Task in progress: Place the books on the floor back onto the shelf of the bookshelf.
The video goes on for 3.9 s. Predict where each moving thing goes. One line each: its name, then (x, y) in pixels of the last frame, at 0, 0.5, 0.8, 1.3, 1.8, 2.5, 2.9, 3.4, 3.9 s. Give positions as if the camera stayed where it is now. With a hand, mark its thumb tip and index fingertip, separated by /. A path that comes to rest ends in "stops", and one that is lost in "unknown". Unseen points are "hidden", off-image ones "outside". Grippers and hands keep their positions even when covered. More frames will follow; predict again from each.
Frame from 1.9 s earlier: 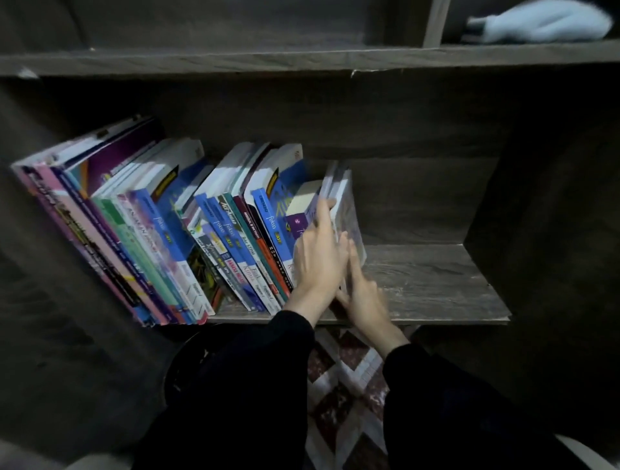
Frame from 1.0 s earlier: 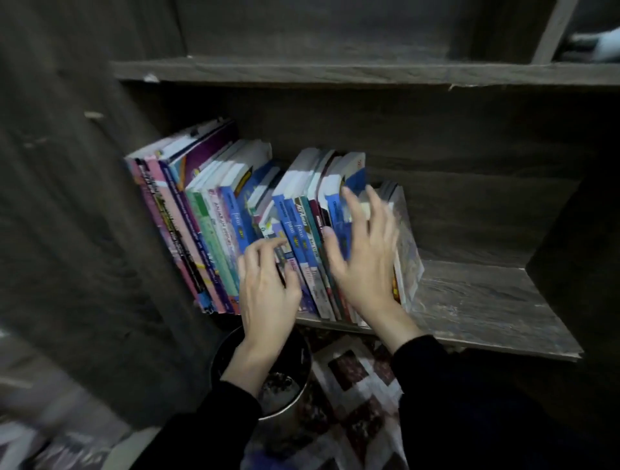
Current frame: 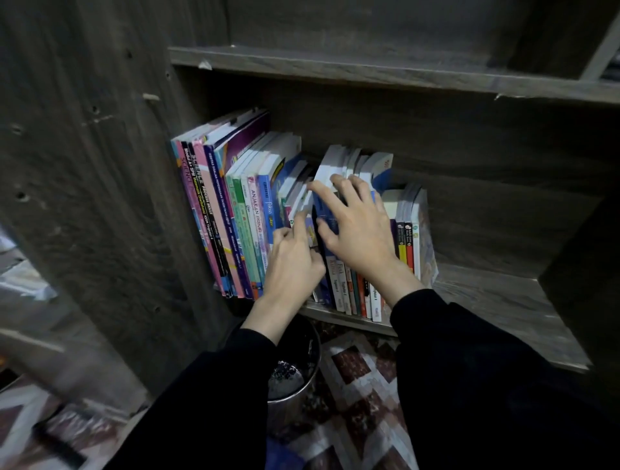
blue-purple and grey paperback bunch: (304, 213) (306, 218) (309, 231) (307, 258) (298, 326) (465, 252) (440, 255) (421, 256) (398, 248)
blue and white Kimia textbook: (378, 184) (378, 184) (378, 184) (378, 184) (378, 184) (378, 184) (378, 184) (358, 229) (345, 225)
left hand: (309, 248)/(303, 205) (324, 240)/(304, 203) (317, 243)/(305, 206) (314, 260)/(292, 219) (304, 296)/(298, 247) (486, 246)/(469, 193) (441, 251)/(429, 209) (366, 236)/(296, 232) (352, 233)/(287, 204)
right hand: (323, 219)/(317, 182) (323, 218)/(317, 181) (323, 218)/(318, 180) (320, 219)/(316, 180) (311, 220)/(298, 182) (454, 317)/(477, 271) (424, 306)/(445, 273) (435, 263)/(439, 269) (404, 259)/(383, 266)

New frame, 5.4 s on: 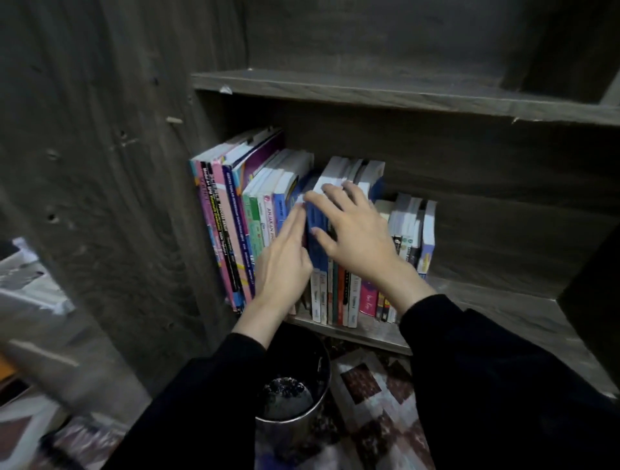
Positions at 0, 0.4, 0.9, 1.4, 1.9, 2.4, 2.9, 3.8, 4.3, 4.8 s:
pink and green paperback bunch: hidden (302, 203) (299, 206) (298, 209) (295, 227) (296, 257) (292, 320) (449, 254) (424, 264) (432, 257)
left hand: (300, 240)/(300, 195) (303, 249)/(300, 200) (307, 267)/(298, 214) (305, 264)/(304, 217) (301, 263)/(298, 252) (304, 276)/(282, 235) (291, 311)/(292, 263) (457, 251)/(456, 216) (401, 304)/(391, 257) (312, 278)/(290, 246)
right hand: (313, 227)/(309, 191) (318, 225)/(311, 189) (318, 226)/(311, 188) (319, 225)/(312, 188) (319, 225)/(313, 188) (320, 226)/(313, 187) (315, 221)/(306, 187) (414, 323)/(442, 272) (413, 312)/(436, 269) (384, 238)/(386, 197)

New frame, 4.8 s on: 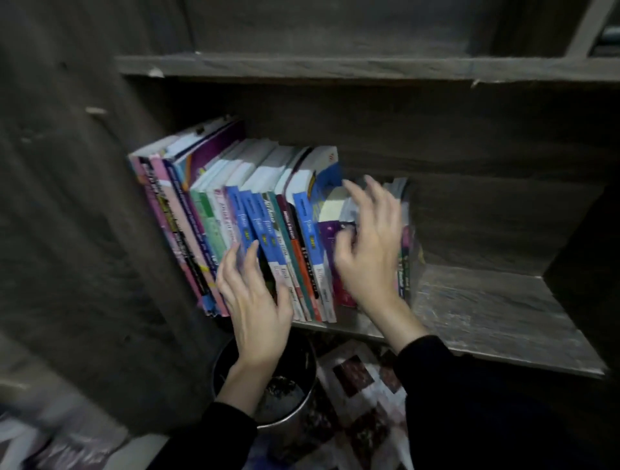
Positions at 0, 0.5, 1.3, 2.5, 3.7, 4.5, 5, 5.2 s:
green and black paperback: hidden hidden (253, 210) (328, 359) (416, 247) (403, 242) stops
left hand: (277, 275)/(252, 243) (250, 268)/(237, 233) (270, 249)/(257, 191) (320, 281)/(321, 271) (330, 269)/(265, 249) (313, 294)/(257, 241) (307, 291)/(251, 241) (306, 292)/(252, 243)
right hand: (349, 227)/(349, 182) (263, 216)/(257, 182) (272, 214)/(268, 185) (356, 314)/(357, 269) (421, 262)/(415, 255) (390, 273)/(401, 256) (360, 282)/(400, 257) (353, 295)/(403, 253)

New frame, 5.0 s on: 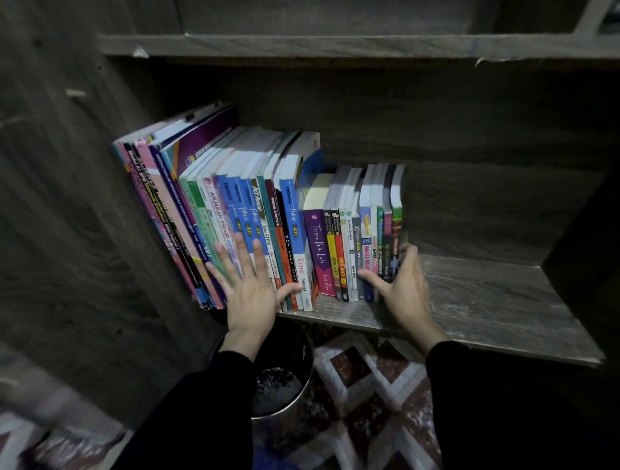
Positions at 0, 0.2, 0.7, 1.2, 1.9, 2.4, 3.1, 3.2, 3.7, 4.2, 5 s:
black book with white lettering: (287, 242) (287, 242) (287, 242) (287, 242) (287, 242) (287, 242) (275, 162) (275, 163) (274, 212) (268, 329) (299, 237)
left hand: (302, 282)/(243, 231) (301, 284)/(245, 234) (270, 282)/(234, 245) (241, 296)/(207, 257) (250, 287)/(179, 258) (244, 263)/(172, 261) (276, 219)/(270, 163) (285, 218)/(270, 162) (294, 245)/(275, 218) (275, 276)/(264, 190) (296, 167)/(299, 96)
right hand: (356, 272)/(397, 247) (348, 286)/(400, 244) (325, 269)/(383, 231) (255, 310)/(247, 265) (295, 329)/(304, 266) (289, 320)/(299, 265) (311, 217)/(283, 164) (312, 216)/(285, 163) (313, 217)/(287, 162) (321, 226)/(309, 170) (345, 242)/(332, 198)

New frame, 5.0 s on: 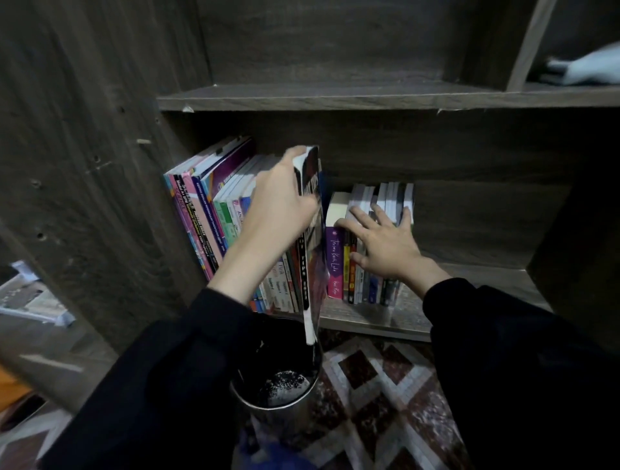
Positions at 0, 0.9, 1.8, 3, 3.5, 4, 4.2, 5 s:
blue and white Kimia textbook: (302, 234) (302, 234) (302, 234) (292, 258) (219, 331) (188, 313) (205, 294) (265, 271)
left hand: (305, 191)/(307, 138) (324, 249)/(299, 185) (321, 240)/(295, 170) (301, 256)/(276, 212) (230, 235)/(231, 193) (196, 215)/(189, 170) (209, 201)/(198, 160) (268, 243)/(257, 209)
right hand: (346, 249)/(335, 212) (341, 250)/(329, 212) (329, 249)/(319, 209) (329, 251)/(320, 208) (316, 212)/(299, 169) (296, 225)/(270, 191) (304, 225)/(277, 194) (307, 233)/(281, 200)

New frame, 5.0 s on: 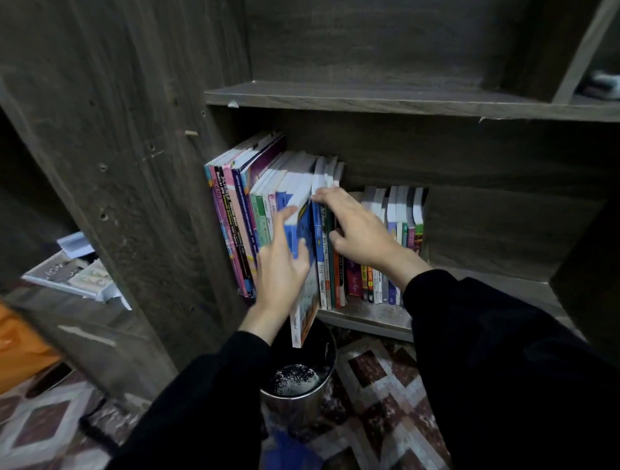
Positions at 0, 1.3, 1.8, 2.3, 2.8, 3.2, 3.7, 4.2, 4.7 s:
blue and white Kimia textbook: (302, 264) (309, 232) stops
thick purple and pink novel: (354, 276) (354, 276) (354, 276) (354, 276) (354, 276) (354, 276) (385, 244) (377, 248) (405, 278)
left hand: (301, 237)/(294, 204) (345, 266)/(325, 268) (362, 272)/(334, 252) (373, 283)/(334, 267) (333, 266)/(318, 205) (339, 266)/(324, 197) (350, 244)/(350, 198) (368, 268)/(343, 237) (360, 249)/(347, 231)
right hand: (337, 230)/(314, 197) (326, 229)/(310, 187) (330, 225)/(311, 179) (358, 253)/(354, 216) (365, 241)/(366, 202) (370, 256)/(377, 214) (383, 254)/(390, 214) (390, 255)/(392, 213) (399, 283)/(426, 250)

